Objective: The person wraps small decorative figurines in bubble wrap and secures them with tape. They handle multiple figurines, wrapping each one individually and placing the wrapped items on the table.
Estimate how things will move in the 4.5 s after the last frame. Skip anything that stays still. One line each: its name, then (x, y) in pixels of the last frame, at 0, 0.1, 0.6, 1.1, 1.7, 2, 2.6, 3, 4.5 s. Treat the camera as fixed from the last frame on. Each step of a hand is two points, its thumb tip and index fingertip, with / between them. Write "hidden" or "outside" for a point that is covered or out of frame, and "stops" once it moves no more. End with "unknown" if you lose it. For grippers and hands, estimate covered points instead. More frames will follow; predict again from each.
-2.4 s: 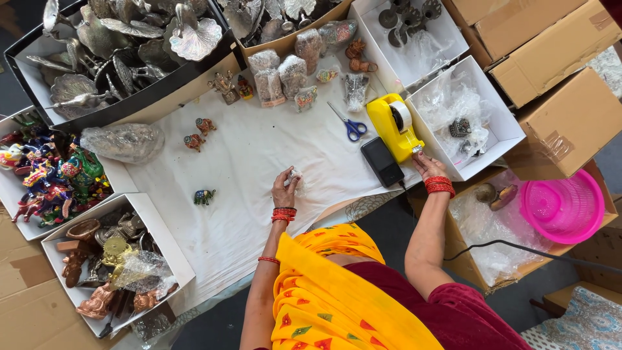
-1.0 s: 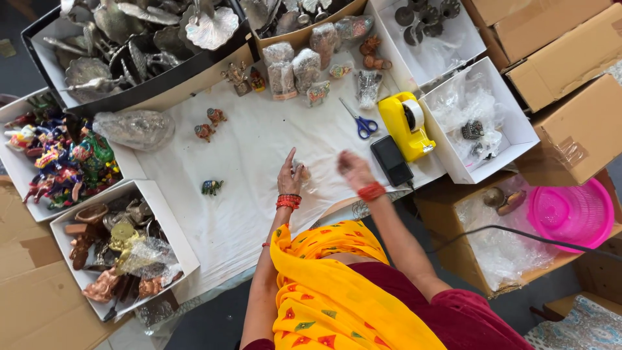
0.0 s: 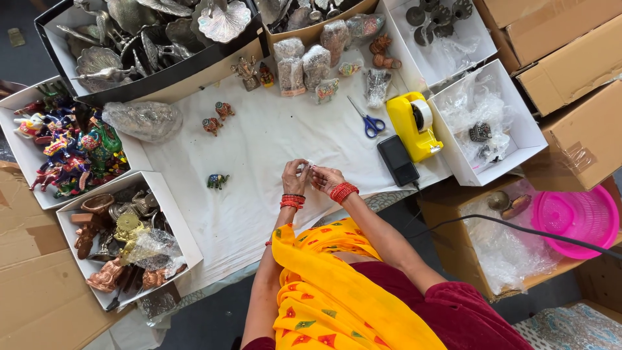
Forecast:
left hand: (307, 166)/(305, 160) (307, 166)/(305, 161) (308, 164)/(305, 161) (306, 164)/(304, 155) (310, 167)/(310, 156) (307, 165)/(306, 157) (298, 159)/(297, 147) (303, 188)/(304, 172) (307, 183)/(311, 179)
right hand: (315, 166)/(314, 168) (315, 167)/(313, 169) (313, 167)/(313, 169) (312, 167)/(311, 169) (317, 167)/(316, 171) (316, 164)/(321, 172) (322, 224)/(312, 227) (336, 250)/(327, 252) (386, 247)/(388, 239)

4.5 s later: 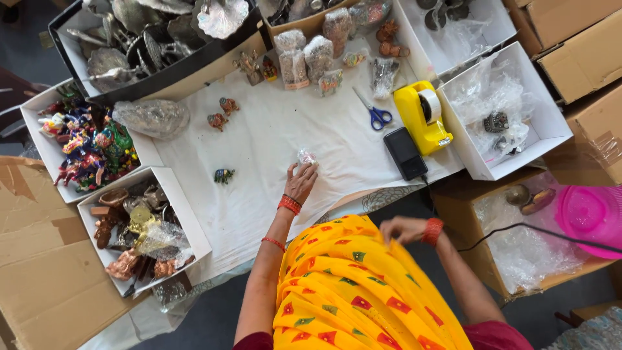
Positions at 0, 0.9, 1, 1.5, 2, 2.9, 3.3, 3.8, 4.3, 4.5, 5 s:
left hand: (310, 180)/(315, 176) (305, 175)/(311, 166) (305, 173)/(311, 161) (306, 172)/(308, 160) (307, 179)/(310, 162) (311, 169)/(317, 163) stops
right hand: (389, 246)/(391, 238) (308, 183)/(319, 169) (308, 182)/(318, 168) (313, 177)/(310, 171) (309, 173)/(316, 163) (450, 142)/(462, 133) (441, 141)/(443, 138) (444, 133)/(447, 133) (451, 139)/(453, 141) (451, 140)/(453, 142) (450, 132)/(455, 136)

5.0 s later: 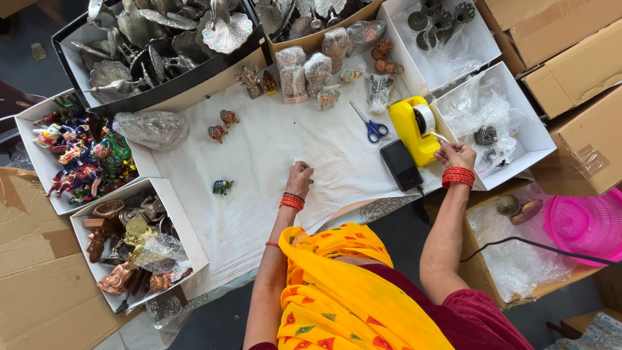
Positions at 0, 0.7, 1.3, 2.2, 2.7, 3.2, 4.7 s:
strip of clear tape: (440, 137) (440, 142) (439, 158) hidden hidden (311, 172) hidden
left hand: (308, 179)/(313, 170) (308, 179)/(313, 170) (308, 179)/(313, 171) (307, 181)/(311, 172) (311, 178)/(306, 158) (308, 174)/(302, 162) (306, 174)/(304, 162)
right hand: (444, 138)/(449, 142) (443, 144)/(446, 150) (443, 156)/(444, 155) (430, 169)/(438, 164) (387, 151)/(388, 152) (315, 175)/(315, 174) (311, 175)/(312, 175)

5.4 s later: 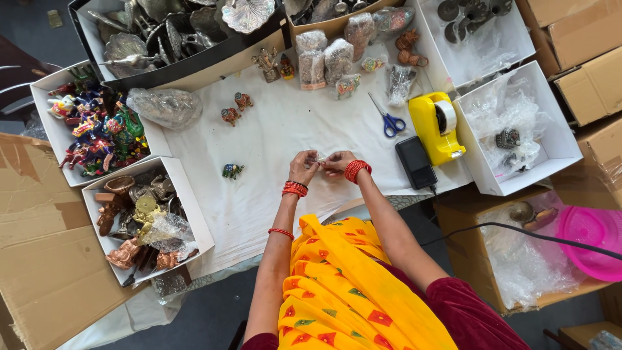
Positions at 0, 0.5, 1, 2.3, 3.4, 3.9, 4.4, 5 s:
small bubble-wrapped pink figurine: (316, 160) (312, 158) (310, 162) (328, 129) (322, 78) (322, 83) (323, 88) (324, 87)
left hand: (317, 163)/(316, 152) (293, 157)/(294, 147) (298, 159)/(296, 152) (316, 139)/(312, 128) (316, 93)/(315, 87) (316, 95)/(315, 87) (318, 99)/(311, 86) (315, 105)/(305, 91)
right hand: (324, 161)/(325, 162) (337, 155)/(336, 154) (324, 174)/(316, 166) (336, 130)/(335, 121) (338, 85)/(333, 71) (326, 94)/(330, 83) (329, 100)/(334, 90) (333, 106)/(337, 97)

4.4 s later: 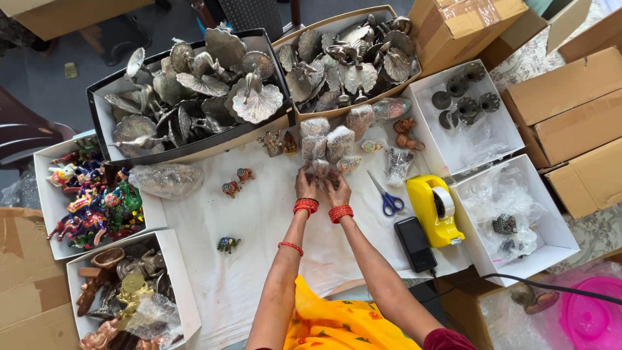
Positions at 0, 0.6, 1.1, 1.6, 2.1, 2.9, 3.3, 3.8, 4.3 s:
small bubble-wrapped pink figurine: (321, 168) (322, 167) (322, 167) (333, 160) (329, 156) stops
bubble-wrapped painted elephant figurine: (349, 164) (349, 164) (352, 164) (354, 159) (355, 155) (349, 152) (349, 152) (349, 152) (354, 148)
small wrapped green and orange figurine: (372, 146) (372, 146) (372, 146) (372, 146) (372, 146) (380, 119) stops
left hand: (315, 177)/(310, 165) (313, 183)/(304, 170) (318, 179)/(305, 163) (331, 167)/(324, 156) (331, 165)/(319, 154) (322, 203)/(319, 181) stops
right hand: (326, 179)/(331, 169) (330, 185)/(334, 176) (336, 173)/(369, 160) (344, 166)/(366, 150) (343, 164)/(371, 145) (388, 129)/(379, 112) (387, 127)/(387, 109) (379, 138)/(390, 125) (344, 159)/(368, 138)

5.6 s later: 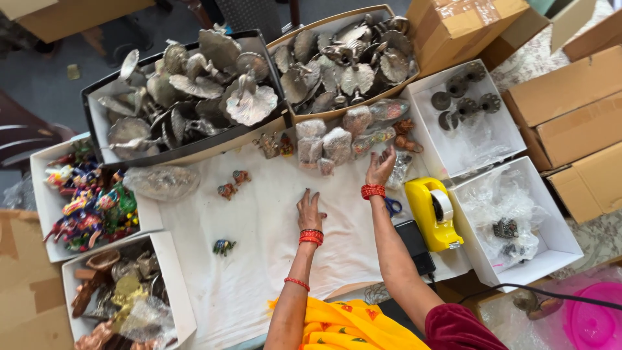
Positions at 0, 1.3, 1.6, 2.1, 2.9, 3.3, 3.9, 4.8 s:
orange painted elephant figurine: (241, 177) (249, 162) (279, 182) (306, 223) stops
clear bubble wrap sheet: hidden hidden hidden hidden (501, 189) (521, 174) (366, 180) (300, 223)
small bubble wrap piece: hidden hidden hidden hidden hidden hidden (413, 238) (480, 184)
left hand: (322, 216)/(319, 193) (251, 163)/(254, 158) (277, 181)/(285, 182) (302, 216)/(298, 205) (281, 223)/(281, 212) (273, 225)/(274, 218) (320, 214)/(322, 202) (279, 221)/(294, 211)
right hand: (374, 151)/(392, 143) (319, 246)/(314, 230) (317, 246)/(312, 230) (393, 186)/(394, 184) (474, 195)/(475, 192) (552, 195)/(548, 191) (374, 203)/(366, 194) (486, 197)/(489, 181)

